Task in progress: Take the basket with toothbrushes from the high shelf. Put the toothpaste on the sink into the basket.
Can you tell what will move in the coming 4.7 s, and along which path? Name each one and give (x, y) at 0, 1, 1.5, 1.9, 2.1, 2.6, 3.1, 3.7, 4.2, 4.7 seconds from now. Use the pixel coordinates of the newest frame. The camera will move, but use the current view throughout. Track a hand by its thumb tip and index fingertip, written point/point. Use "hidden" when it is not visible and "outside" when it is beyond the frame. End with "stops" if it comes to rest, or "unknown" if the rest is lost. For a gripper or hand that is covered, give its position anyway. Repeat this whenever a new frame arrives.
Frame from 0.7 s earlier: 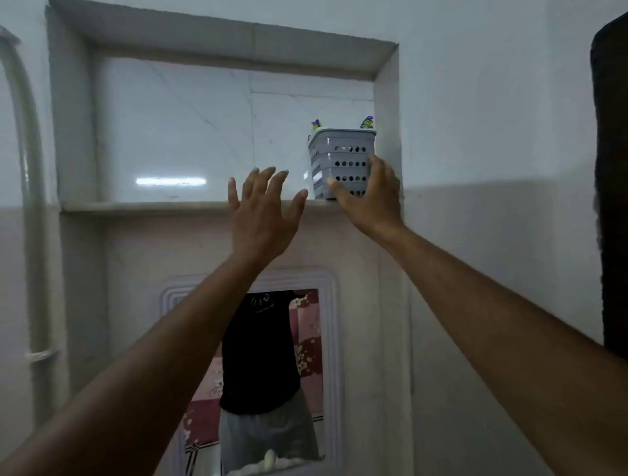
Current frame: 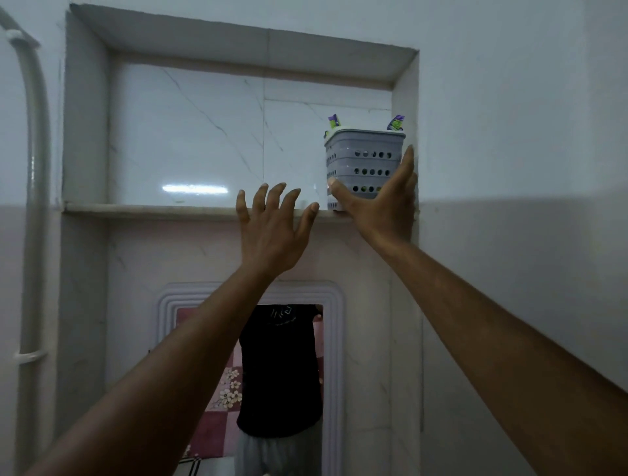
gray perforated toothbrush basket: (364, 169) (384, 336) outside outside outside outside outside outside outside outside
left hand: (311, 205)/(295, 191) (311, 346)/(297, 318) outside outside outside outside outside outside outside outside
right hand: (333, 181)/(412, 149) (347, 345)/(415, 303) outside outside outside outside outside outside outside outside

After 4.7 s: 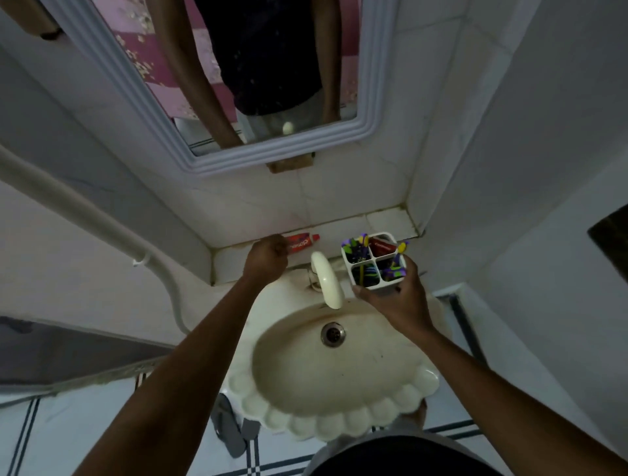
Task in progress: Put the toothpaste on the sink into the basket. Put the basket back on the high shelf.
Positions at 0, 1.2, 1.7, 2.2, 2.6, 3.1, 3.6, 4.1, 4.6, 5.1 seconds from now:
gray perforated toothbrush basket: (375, 265) (383, 268) (380, 267) (379, 268) (381, 260) (404, 193) outside hidden hidden hidden
red and purple toothpaste tube with white cap: (383, 246) (412, 255) (409, 253) (401, 252) (396, 246) (473, 164) hidden hidden hidden hidden
orange-red toothpaste tube with red cap: (294, 243) (362, 252) (379, 276) (374, 271) (373, 257) (410, 167) hidden hidden hidden hidden
left hand: (280, 254)/(287, 249) (338, 251)/(340, 240) (361, 256)/(364, 254) (354, 247)/(360, 246) (343, 231)/(336, 226) (333, 190)/(314, 173) outside unknown
right hand: (354, 290)/(392, 256) (360, 299)/(397, 255) (357, 295)/(396, 252) (352, 295)/(396, 254) (356, 283)/(397, 249) (373, 205)/(432, 158) unknown

